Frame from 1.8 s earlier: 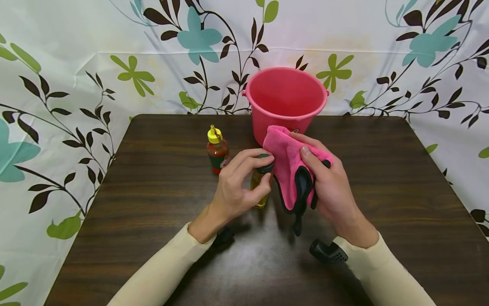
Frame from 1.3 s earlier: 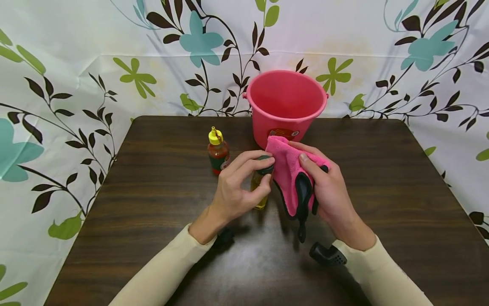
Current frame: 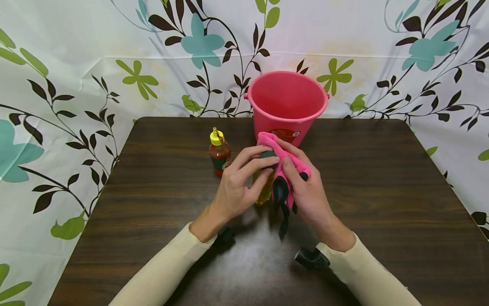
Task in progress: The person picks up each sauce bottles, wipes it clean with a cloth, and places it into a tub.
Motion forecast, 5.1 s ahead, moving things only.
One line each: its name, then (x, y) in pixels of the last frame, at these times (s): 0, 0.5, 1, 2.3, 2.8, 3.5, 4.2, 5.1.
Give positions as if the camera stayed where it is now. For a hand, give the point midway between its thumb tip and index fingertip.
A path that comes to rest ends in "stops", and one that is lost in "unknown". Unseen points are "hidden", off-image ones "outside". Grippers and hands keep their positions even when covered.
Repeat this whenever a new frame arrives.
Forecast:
pink cloth with black trim: (285, 173) (280, 180) (280, 195) (284, 185) (289, 169) (299, 172) (288, 169) (282, 181)
right hand: (273, 150) (266, 158) (263, 172) (267, 159) (284, 143) (294, 144) (279, 141) (264, 157)

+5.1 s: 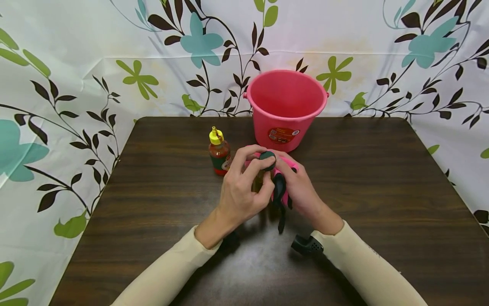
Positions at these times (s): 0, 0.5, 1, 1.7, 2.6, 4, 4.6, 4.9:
pink cloth with black trim: (281, 178) (281, 191) (280, 193) (284, 183) (292, 166) (287, 173) (280, 175) (280, 176)
right hand: (262, 154) (261, 170) (259, 172) (265, 155) (283, 140) (275, 149) (265, 152) (267, 153)

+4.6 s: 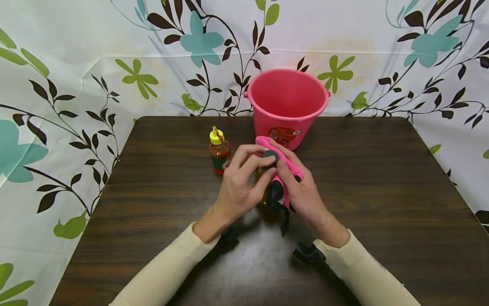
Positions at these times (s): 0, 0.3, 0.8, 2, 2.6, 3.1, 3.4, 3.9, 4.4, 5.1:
pink cloth with black trim: (281, 176) (281, 177) (280, 181) (281, 194) (284, 180) (291, 160) (295, 161) (296, 170) (294, 168) (283, 168)
right hand: (266, 153) (268, 153) (269, 158) (264, 170) (270, 154) (285, 133) (292, 135) (291, 143) (288, 142) (272, 141)

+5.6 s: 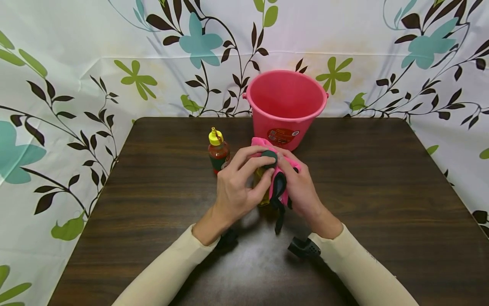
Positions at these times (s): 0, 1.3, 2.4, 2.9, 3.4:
pink cloth with black trim: (280, 175) (276, 196) (282, 172) (289, 164) (311, 170)
right hand: (265, 152) (259, 176) (271, 148) (284, 139) (308, 145)

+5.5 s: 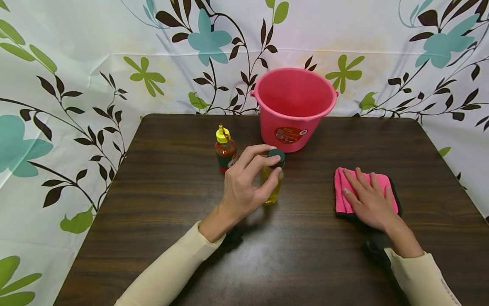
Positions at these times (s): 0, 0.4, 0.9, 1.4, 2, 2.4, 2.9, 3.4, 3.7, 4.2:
pink cloth with black trim: (367, 196) (366, 200) (359, 203) stops
right hand: (336, 179) (334, 179) (332, 146) (319, 112) (300, 114) (301, 118) (305, 117) stops

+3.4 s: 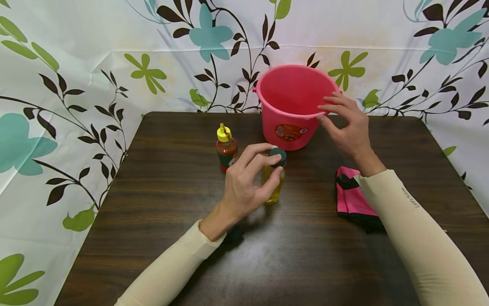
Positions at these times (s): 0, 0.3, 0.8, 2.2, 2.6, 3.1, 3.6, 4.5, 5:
yellow oil bottle with dark green cap: (273, 178) (273, 179) (274, 179) (270, 109) (270, 92) (273, 70) (284, 64) (287, 78) (285, 95)
left hand: (272, 164) (273, 165) (270, 166) (273, 64) (269, 41) (265, 18) (282, 15) (288, 36) (282, 64)

